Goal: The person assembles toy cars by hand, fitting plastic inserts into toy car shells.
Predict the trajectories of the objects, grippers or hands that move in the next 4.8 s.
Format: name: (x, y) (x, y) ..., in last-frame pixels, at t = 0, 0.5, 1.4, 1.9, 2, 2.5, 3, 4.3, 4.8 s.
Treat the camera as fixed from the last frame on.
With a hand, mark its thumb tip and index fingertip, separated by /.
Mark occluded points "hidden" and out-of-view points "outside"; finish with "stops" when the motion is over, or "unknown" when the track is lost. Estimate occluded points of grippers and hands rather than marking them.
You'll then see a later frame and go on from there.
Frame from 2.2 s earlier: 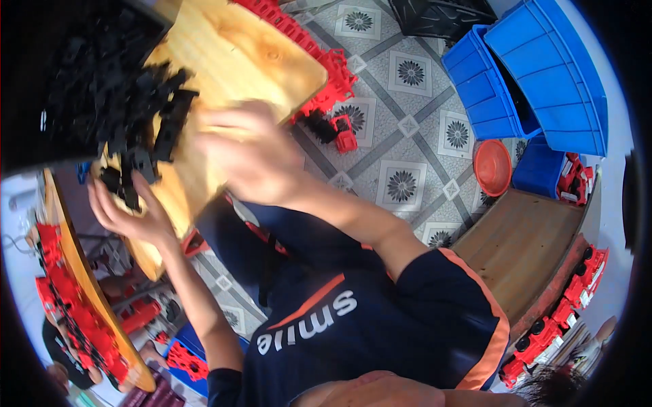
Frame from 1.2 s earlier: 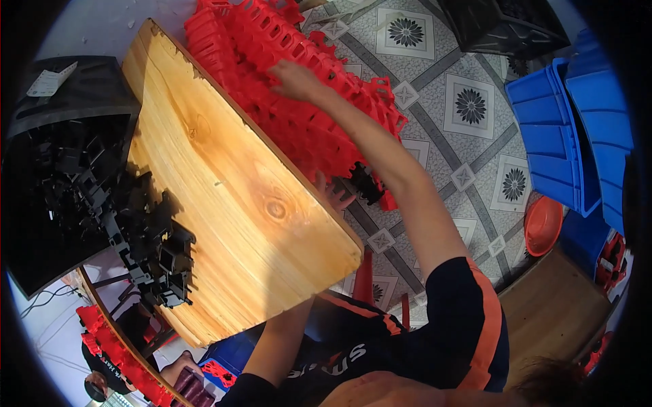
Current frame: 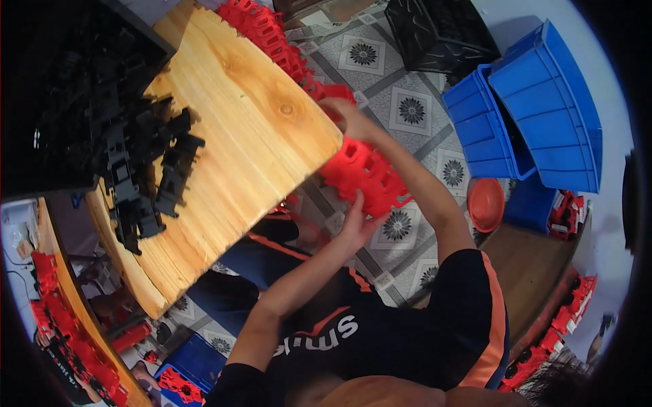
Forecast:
stack of red toy car shells: (362, 168) (373, 186) (165, 242) (138, 254) (135, 302) stops
red toy car shell: hidden hidden hidden (216, 102) (224, 108) (217, 210) (203, 194) (145, 327) outside
black plastic insert: hidden hidden hidden hidden hidden (158, 95) (191, 163) (142, 303) (209, 353)
left hand: (356, 189)/(366, 189) (353, 244)/(306, 202) (140, 308)/(156, 286) (177, 252)/(148, 243) (184, 276)/(133, 265) (158, 323)/(152, 291) (133, 321)/(125, 291) outside outside
right hand: (324, 126)/(317, 105) (426, 76)/(430, 57) (132, 144)/(149, 145) (194, 175)/(194, 175) (216, 226)/(213, 215) (120, 135)/(107, 137) (157, 307)/(139, 301) outside/(142, 389) (177, 375)/(170, 373)

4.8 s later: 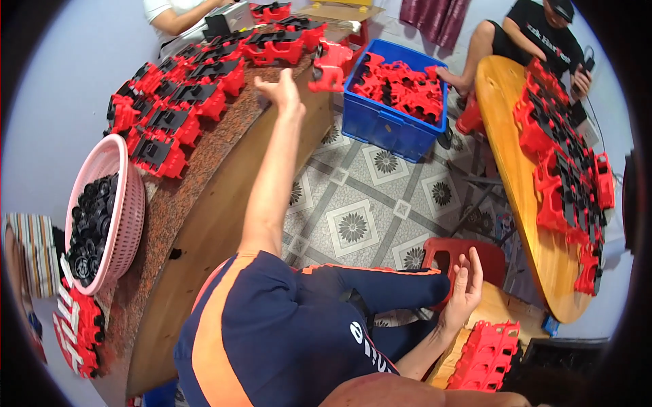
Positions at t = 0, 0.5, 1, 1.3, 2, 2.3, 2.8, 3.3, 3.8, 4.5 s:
red toy car shell: (331, 66) (361, 168) (361, 168) (361, 168) (361, 168) (359, 173) (372, 184) (373, 192) (380, 185) (390, 187)
black plastic insert: (407, 183) (339, 147) (339, 147) (339, 147) (337, 154) (325, 186) (297, 194) (352, 200) (377, 194) (386, 195)
red toy car shell: (283, 200) (283, 200) (283, 200) (283, 200) (283, 200) (283, 200) (283, 200) (283, 200) (283, 200) (321, 198)
left hand: (285, 71)/(255, 78) (318, 107)/(298, 95) (309, 150)/(301, 143) (328, 185)/(317, 176) (333, 171)/(326, 164) (324, 207)/(315, 200) (296, 212)/(283, 210) (354, 225)/(349, 224) (299, 194)/(299, 185) (339, 243)/(346, 235)
right hand: (467, 267)/(474, 251) (442, 288)/(447, 277) (433, 279)/(437, 270) (418, 229)/(419, 224) (375, 194)/(375, 188) (358, 202)/(355, 190) (370, 207)/(371, 204) (372, 214)/(376, 209) (376, 202)/(382, 202) (385, 203)/(391, 203)

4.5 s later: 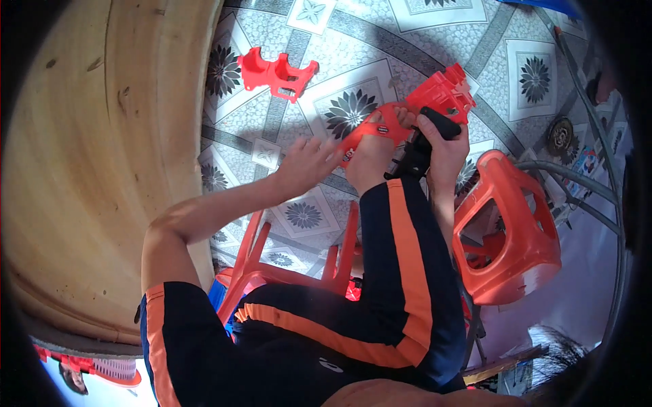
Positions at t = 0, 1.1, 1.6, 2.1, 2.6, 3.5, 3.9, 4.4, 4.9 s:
red toy car shell: (443, 97) hidden outside outside outside outside outside outside outside
black plastic insert: (423, 144) hidden outside outside outside outside outside outside outside
red toy car shell: (277, 74) (376, 278) outside (433, 405) stops
left hand: (324, 170)/(337, 152) (359, 327)/(394, 293) outside outside (380, 393)/(395, 385) outside/(380, 392) outside/(398, 401) outside/(404, 403) outside
right hand: (423, 116)/(438, 107) outside (387, 404)/(395, 403) (390, 401)/(394, 400) (405, 397)/(407, 402) (370, 397)/(378, 392) outside outside outside

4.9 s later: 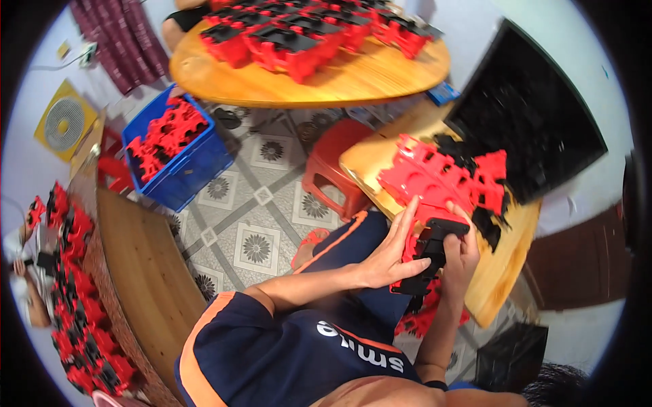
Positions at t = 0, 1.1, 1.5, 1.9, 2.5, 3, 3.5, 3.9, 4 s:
red toy car shell: (489, 181) (489, 181) (500, 195) (429, 222) (413, 226) (423, 251) (433, 244) (445, 232) (438, 233)
black plastic insert: hidden hidden hidden hidden (496, 187) (492, 269) (480, 278) (490, 264) (474, 245)
left hand: (423, 259)/(406, 192) (275, 54)/(268, 28) (464, 212)/(471, 141) (439, 243)/(418, 175) (406, 219)/(411, 192) (418, 240)/(427, 215) (431, 227)/(437, 208) (438, 209)/(445, 198) (439, 213)/(444, 200)
right hand: (453, 236)/(459, 207) (478, 258)/(489, 253) (497, 218)/(499, 215) (507, 212)/(509, 207) (504, 179)/(508, 178) (497, 277)/(497, 273) (486, 284)/(491, 277) (480, 284)/(493, 280) (464, 274)/(480, 270)

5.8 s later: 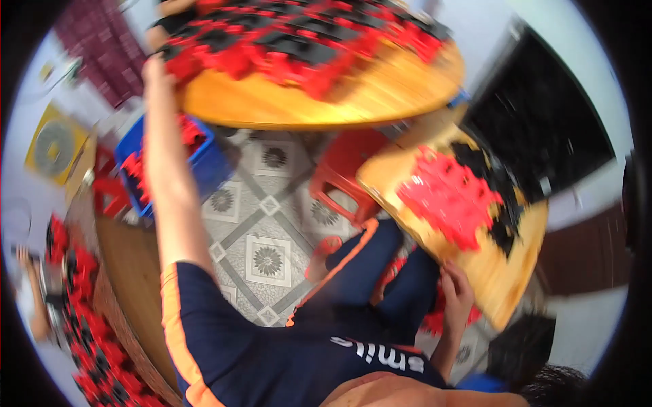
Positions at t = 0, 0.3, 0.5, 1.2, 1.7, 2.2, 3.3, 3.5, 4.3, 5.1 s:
stack of red toy car shells: (448, 195) (448, 195) (448, 195) (448, 195) (448, 195) (448, 195) (448, 195) (448, 195) (448, 195) (444, 160)
red toy car shell: hidden hidden hidden (460, 240) (434, 254) (438, 247) (415, 244) (383, 243) (223, 78) hidden
black plastic insert: (503, 234) (503, 234) (503, 234) (501, 227) (484, 243) (476, 252) (436, 247) (409, 237) (212, 57) hidden
left hand: (148, 55)/(151, 53) (131, 71)/(114, 77) (391, 174)/(388, 144) (463, 251)/(445, 204) (425, 238)/(430, 227) (430, 239)/(425, 214) (435, 252)/(400, 196) (404, 246)/(351, 187) (196, 54)/(178, 62) (436, 208)/(457, 181)
right hand: (445, 275)/(444, 265) (478, 259)/(483, 252) (470, 240)/(475, 229) (500, 243)/(503, 238) (495, 244)/(493, 251) (485, 250)/(484, 241) (445, 266)/(454, 226) (415, 278)/(436, 214) (471, 225)/(473, 213) (477, 238)/(478, 231)

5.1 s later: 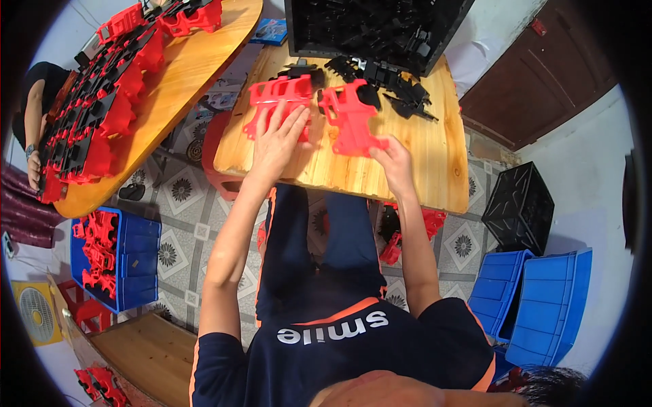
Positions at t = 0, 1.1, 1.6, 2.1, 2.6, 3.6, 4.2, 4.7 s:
red toy car shell: (351, 120) (335, 151) (338, 155) (329, 162) (316, 177) (293, 180) (304, 190) (286, 166)
black plastic insert: hidden (402, 114) (396, 108) (332, 133) (323, 149) (295, 150) (313, 165) (289, 138)
left hand: (307, 145)/(305, 108) (313, 146)/(293, 131) (319, 148)/(296, 130) (308, 143)/(285, 124) (315, 149)/(273, 123) (281, 136)/(270, 121) (292, 133)/(279, 119) (266, 116)/(255, 106)
right hand: (369, 148)/(368, 140) (387, 83)/(391, 77) (374, 90)/(374, 81) (349, 156)/(360, 138) (338, 163)/(351, 138) (309, 193)/(314, 162) (311, 119)/(300, 100) (311, 162)/(320, 122)

